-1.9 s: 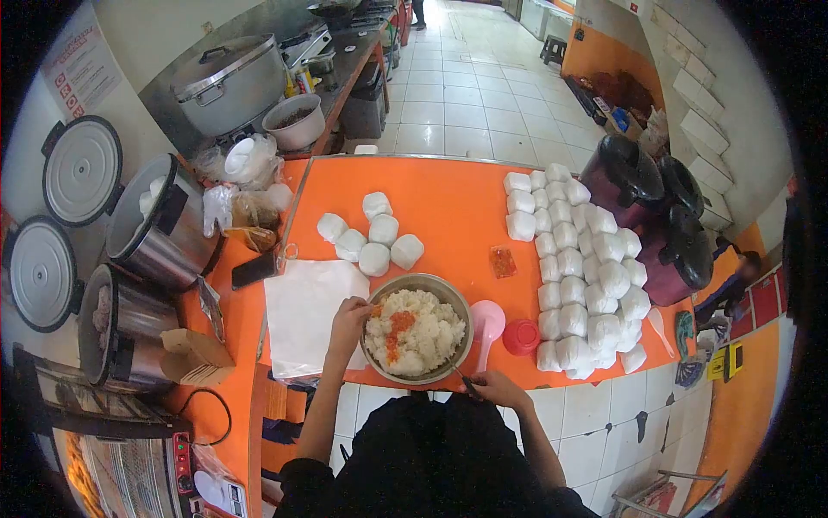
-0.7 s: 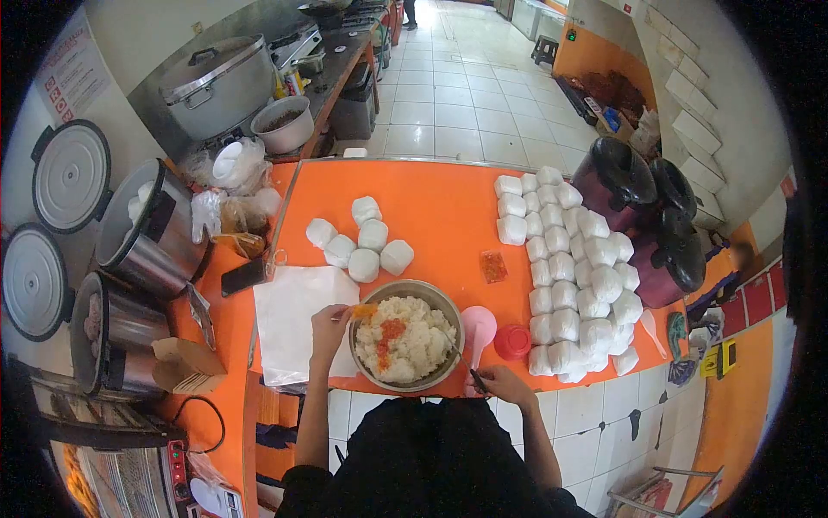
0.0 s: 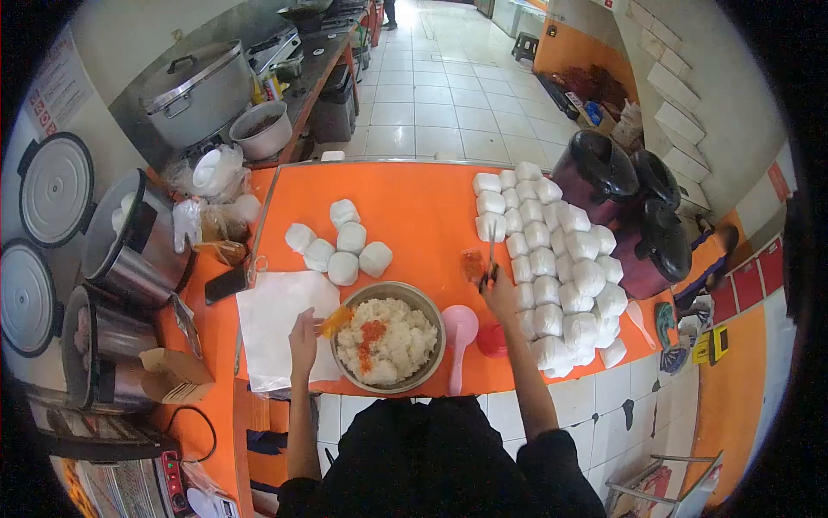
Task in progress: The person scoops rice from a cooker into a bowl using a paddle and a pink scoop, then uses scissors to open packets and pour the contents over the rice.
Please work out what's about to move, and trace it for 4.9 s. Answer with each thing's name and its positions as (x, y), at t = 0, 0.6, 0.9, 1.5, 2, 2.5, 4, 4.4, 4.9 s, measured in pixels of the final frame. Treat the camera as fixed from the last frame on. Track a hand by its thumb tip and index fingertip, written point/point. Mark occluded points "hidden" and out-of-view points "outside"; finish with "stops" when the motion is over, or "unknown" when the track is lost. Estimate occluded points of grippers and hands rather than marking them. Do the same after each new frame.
black-handled scissors: (490, 263) (490, 248) (447, 288) (418, 283) (438, 353) (441, 359) (426, 344) (418, 340) (415, 343)
clear packet of red chili sauce: (472, 265) (465, 263) (425, 315) (410, 335) (379, 309) (376, 316) (389, 321) (385, 323) (379, 322)
left hand: (308, 316)/(315, 311) (301, 342)/(306, 329) (402, 320)/(405, 307) (385, 342)/(392, 334) (345, 324)/(354, 306) (376, 336)/(353, 308) (398, 346)/(370, 307) (392, 348)/(373, 309) (359, 321)/(361, 315)
right hand: (476, 278)/(490, 273) (467, 267)/(475, 264) (435, 329)/(450, 310) (420, 310)/(426, 295) (446, 359)/(444, 355) (445, 370)/(452, 369) (431, 358)/(431, 356) (418, 351)/(422, 348) (411, 353)/(423, 351)

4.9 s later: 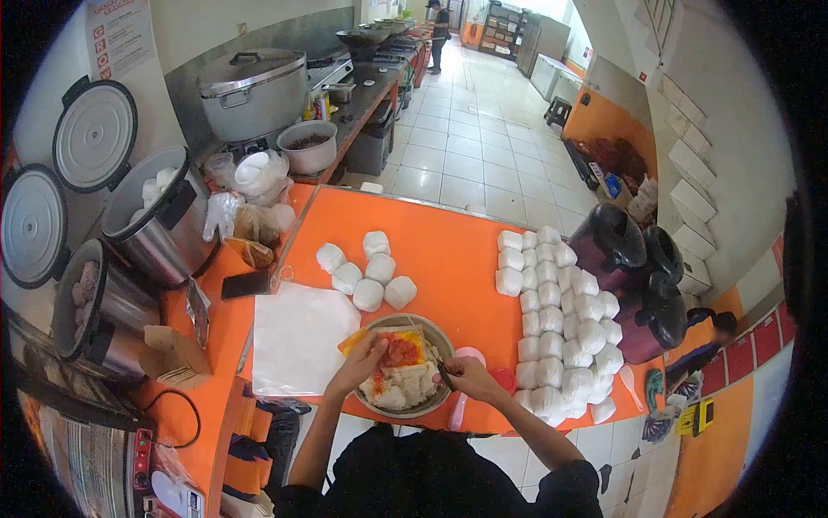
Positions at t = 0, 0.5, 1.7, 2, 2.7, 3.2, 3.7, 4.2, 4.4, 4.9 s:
black-handled scissors: (441, 369) (437, 374) (444, 375) (450, 377) (482, 333) (485, 347) stops
clear packet of red chili sauce: (402, 348) (393, 350) (395, 354) (394, 358) (401, 361) (404, 362) (403, 362) (418, 354) (421, 349) (426, 332)
left hand: (389, 343)/(389, 339) (380, 347)/(382, 339) (390, 339)/(396, 331) (390, 343)/(393, 338) (388, 360)/(392, 355) (404, 349)/(406, 348) (412, 343)/(417, 341) (422, 340)/(423, 338) (416, 337)/(415, 333) (344, 349)/(329, 338)
right hand: (432, 379)/(441, 380) (433, 386)/(439, 390) (448, 381)/(445, 397) (455, 384)/(456, 402) (485, 342)/(496, 342) (412, 361)/(411, 348) (412, 352)/(409, 347) (416, 353)/(415, 346) (417, 353)/(417, 345) (425, 339)/(426, 332)

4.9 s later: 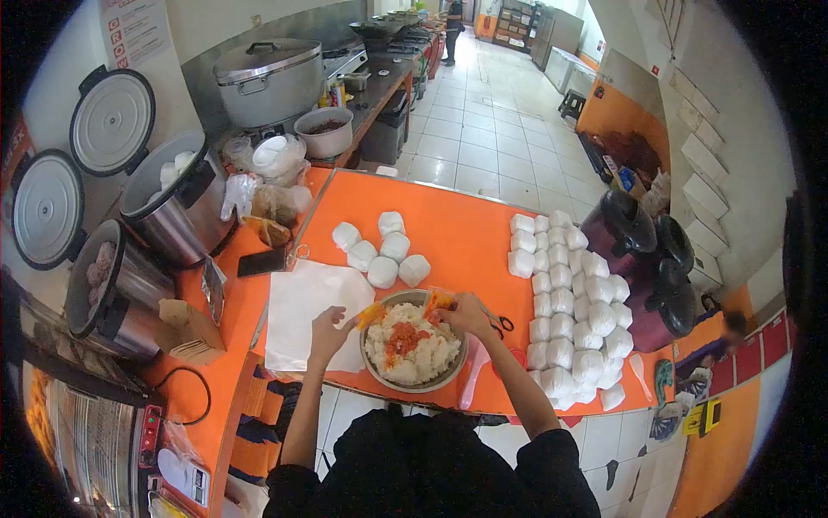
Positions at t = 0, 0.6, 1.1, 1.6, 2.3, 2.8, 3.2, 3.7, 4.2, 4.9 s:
orange-stained clear sauce packet: (370, 315) (366, 312) (371, 314) (380, 314) (379, 309) (406, 301) (413, 300) (403, 301) (401, 297) (403, 325)
clear packet of red chili sauce: (439, 306) (433, 309) (442, 301) (442, 305) (461, 296) (435, 314) (424, 317) (409, 314) (405, 307) (404, 322)
left hand: (357, 321)/(343, 310) (353, 320)/(350, 318) (356, 325)/(354, 323) (366, 328)/(364, 325) (371, 327)/(370, 324) (399, 319)/(396, 315) (402, 321)/(400, 320) (389, 321)/(387, 318) (392, 316)/(390, 314) (389, 341)/(385, 339)
right hand: (437, 313)/(438, 306) (432, 311)/(435, 307) (440, 305)/(442, 303) (446, 308)/(443, 302) (457, 299)/(455, 299) (439, 317)/(445, 313) (421, 314)/(438, 305) (484, 291)/(467, 301) (527, 300)/(509, 312) (499, 350)/(496, 369)

